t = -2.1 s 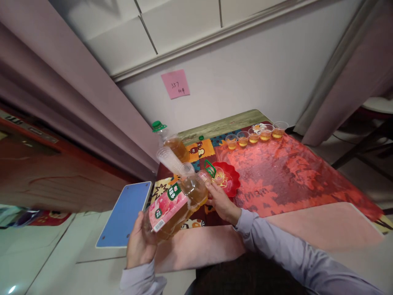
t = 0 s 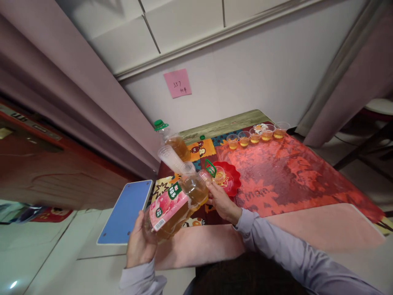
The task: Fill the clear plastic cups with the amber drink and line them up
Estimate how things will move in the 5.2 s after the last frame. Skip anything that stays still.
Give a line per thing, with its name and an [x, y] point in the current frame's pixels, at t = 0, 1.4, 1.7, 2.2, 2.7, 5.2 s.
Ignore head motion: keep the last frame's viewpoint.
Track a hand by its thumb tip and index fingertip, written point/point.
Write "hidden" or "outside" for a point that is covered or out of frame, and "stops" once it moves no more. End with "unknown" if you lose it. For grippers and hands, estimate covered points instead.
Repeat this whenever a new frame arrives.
clear plastic cup: [219, 175] [219, 175] [219, 175] [219, 175] [219, 175] [220, 145]
left hand: [147, 211]/[156, 202] [147, 211]/[155, 201] [147, 211]/[155, 201] [155, 213]/[160, 202] [157, 215]/[162, 206] [156, 223]/[156, 213]
right hand: [204, 182]/[200, 181] [204, 181]/[200, 182] [205, 181]/[201, 182] [200, 183]/[196, 175] [184, 199]/[186, 183] [216, 147]/[221, 139]

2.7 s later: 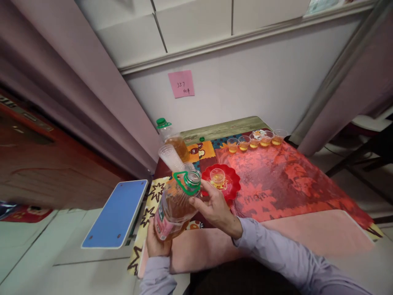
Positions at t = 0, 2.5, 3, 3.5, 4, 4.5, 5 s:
large drink bottle with pink label and green handle: [177, 203] [171, 214] [172, 210] [175, 209] stops
clear plastic cup: [217, 178] [220, 148] stops
clear plastic cup: hidden [190, 171] [190, 171] [191, 168] [191, 167] [192, 164] [191, 155]
left hand: [152, 217]/[159, 208] [151, 226]/[151, 215] [150, 227]/[152, 217] [152, 225]/[154, 218] stops
right hand: [187, 200]/[189, 184] [216, 149]/[221, 142] [207, 148]/[207, 139] [190, 172]/[192, 174] [192, 168]/[194, 172] [191, 163]/[193, 165] [194, 158]/[193, 161]

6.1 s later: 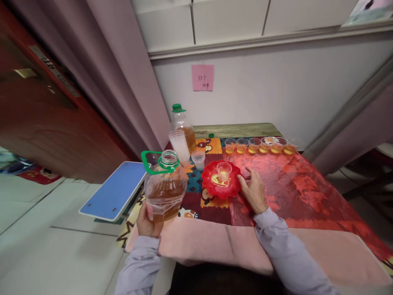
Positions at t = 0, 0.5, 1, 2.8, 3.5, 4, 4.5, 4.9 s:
large drink bottle with pink label and green handle: [165, 188] [163, 190] hidden [182, 186] [175, 191] [179, 189] stops
right hand: [240, 176]/[244, 168] [239, 178]/[238, 175] [236, 176]/[241, 168] [205, 177]/[204, 166] [207, 175]/[202, 169] [209, 174]/[202, 170] stops

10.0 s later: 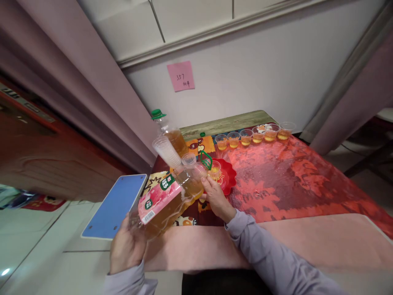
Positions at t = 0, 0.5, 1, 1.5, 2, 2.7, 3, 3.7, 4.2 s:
large drink bottle with pink label and green handle: [170, 201] [170, 201] [173, 200] [175, 196] [170, 202] [168, 200] [167, 200] [163, 201] [157, 203]
clear plastic cup: [215, 170] [215, 170] [215, 170] [215, 170] [215, 170] [215, 170] [215, 171] [217, 166] [292, 136]
left hand: [138, 207]/[142, 197] [138, 207]/[144, 198] [141, 206]/[146, 197] [148, 210]/[153, 202] [145, 214]/[153, 204] [147, 216]/[150, 209] [146, 217]/[150, 209] [143, 216]/[145, 222] [145, 217]/[144, 225]
right hand: [200, 177]/[195, 177] [201, 177]/[195, 178] [201, 176]/[196, 175] [190, 184]/[190, 172] [176, 196]/[179, 179] [211, 173]/[212, 162] [213, 174]/[219, 158] [212, 170]/[218, 158] [283, 133]/[298, 129]

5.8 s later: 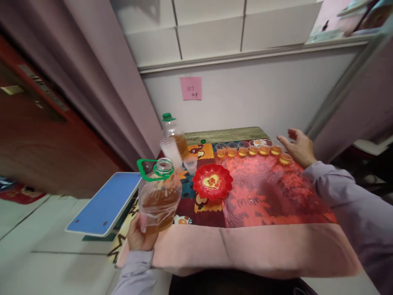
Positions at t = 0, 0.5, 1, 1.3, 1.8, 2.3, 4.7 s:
large drink bottle with pink label and green handle: [160, 198] [165, 198] [166, 198] [166, 198] [166, 197] [164, 197] [168, 201]
clear plastic cup: [191, 164] [189, 165] [192, 164] [192, 163] [204, 169] [211, 177] [212, 175]
right hand: [276, 138]/[284, 132] [196, 167]/[194, 165] [193, 166]/[193, 168] [194, 166]/[194, 165] [208, 166]/[211, 167] [216, 181]/[214, 177] [191, 196]/[194, 174]

